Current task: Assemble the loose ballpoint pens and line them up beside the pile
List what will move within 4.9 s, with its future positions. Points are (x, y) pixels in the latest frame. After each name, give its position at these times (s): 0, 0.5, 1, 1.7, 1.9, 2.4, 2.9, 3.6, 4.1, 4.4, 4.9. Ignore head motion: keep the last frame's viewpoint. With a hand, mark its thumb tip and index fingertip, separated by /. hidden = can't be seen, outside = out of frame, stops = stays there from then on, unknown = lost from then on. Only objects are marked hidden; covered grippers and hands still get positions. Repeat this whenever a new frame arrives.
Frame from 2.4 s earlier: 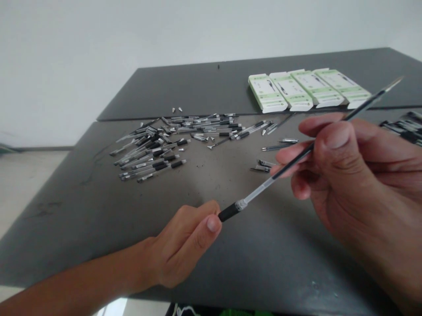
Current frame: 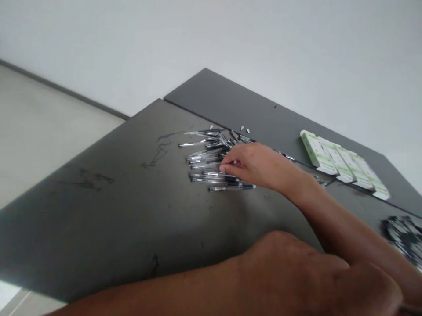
clear pen barrel with black grip: (373, 285) (378, 282) (356, 271) (307, 211) (297, 196) (295, 192) (307, 246) (311, 247) (313, 246) (316, 245) (323, 249)
silver conical pen tip: hidden hidden hidden (328, 226) (328, 225) (338, 232) (369, 230) (374, 241) (375, 241) (384, 238) (346, 232)
right hand: (221, 166)/(221, 169) (222, 169)/(222, 174) (230, 169)/(231, 175) (325, 215)/(315, 229) (331, 216)/(316, 225) (341, 225)/(320, 230) (371, 226)/(361, 222) (377, 238)/(368, 236) (377, 248)/(358, 234) (380, 248)/(367, 236) (418, 255)/(379, 225)

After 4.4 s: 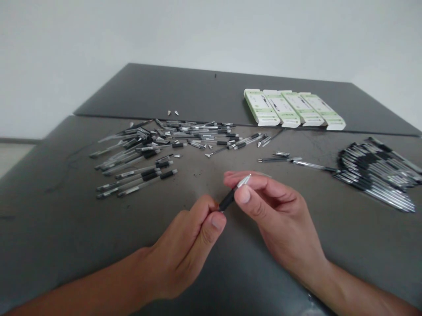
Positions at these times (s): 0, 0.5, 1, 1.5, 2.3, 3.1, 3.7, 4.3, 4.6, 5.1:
clear pen barrel with black grip: (220, 208) (224, 210) (223, 209) (221, 214) (223, 214) (223, 213) (224, 215) (225, 213) (228, 214) (229, 216)
silver conical pen tip: (245, 181) (248, 184) (245, 184) (239, 190) (243, 191) (242, 190) (254, 197) (252, 195) (256, 199) (259, 200)
clear pen cap with black clip: (282, 154) (282, 154) (282, 154) (282, 154) (282, 154) (290, 136) (272, 183) (267, 184) (263, 189) (275, 188)
left hand: (220, 216)/(216, 235) (224, 217)/(221, 236) (222, 219)/(224, 236) (218, 223)/(219, 246) (222, 222)/(218, 247) (223, 219)/(215, 245) (231, 216)/(212, 246) (229, 217)/(224, 240) (231, 218)/(228, 236) (231, 219)/(229, 237)
right hand: (236, 193)/(233, 185) (260, 188)/(235, 169) (255, 188)/(222, 174) (244, 194)/(223, 186) (292, 142)/(289, 138) (284, 143)/(279, 142) (274, 189)/(263, 178) (272, 188)/(257, 180) (269, 196)/(255, 187) (278, 183)/(268, 176)

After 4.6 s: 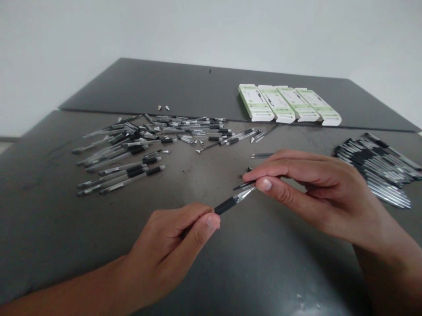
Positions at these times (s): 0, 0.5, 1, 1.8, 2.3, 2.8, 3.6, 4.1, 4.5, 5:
clear pen barrel with black grip: (214, 212) (215, 213) (216, 211) (213, 210) (212, 213) (390, 218) (375, 196) (381, 201) (376, 199) (376, 199)
clear pen cap with black clip: (249, 183) (260, 182) (239, 194) (232, 196) (233, 193) outside hidden hidden hidden hidden
left hand: (216, 215)/(215, 235) (216, 216)/(215, 235) (215, 217)/(216, 235) (213, 216)/(206, 239) (211, 223)/(210, 245) unknown
right hand: (256, 191)/(241, 182) (265, 177)/(254, 170) (248, 191)/(236, 183) (241, 192)/(230, 185) (218, 237)/(203, 223) (395, 224)/(375, 214) (373, 198)/(362, 191) (383, 204)/(381, 197) (332, 290)/(325, 251) (189, 218)/(216, 209)

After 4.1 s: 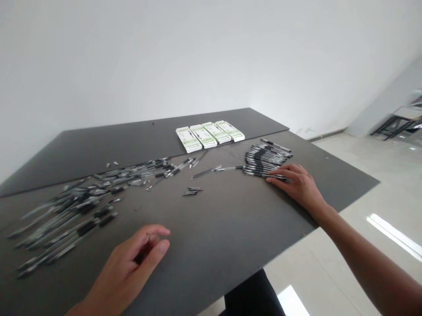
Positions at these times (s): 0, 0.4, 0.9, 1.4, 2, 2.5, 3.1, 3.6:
clear pen barrel with black grip: (84, 237) (84, 237) (84, 237) (84, 237) (92, 238) (42, 198) (9, 189) (15, 186)
left hand: (166, 239)/(167, 235) (134, 227)/(137, 245) (59, 197)/(55, 206) (62, 243)/(60, 244) (75, 248)/(75, 255) (31, 222)/(32, 226) (6, 208)/(11, 210) (3, 206)/(19, 206)
right hand: (270, 179)/(270, 175) (221, 238)/(225, 220) (134, 240)/(162, 227) (155, 229)/(159, 234) (155, 218)/(156, 223) (117, 191)/(116, 193) (81, 215)/(84, 215) (74, 211)/(90, 208)

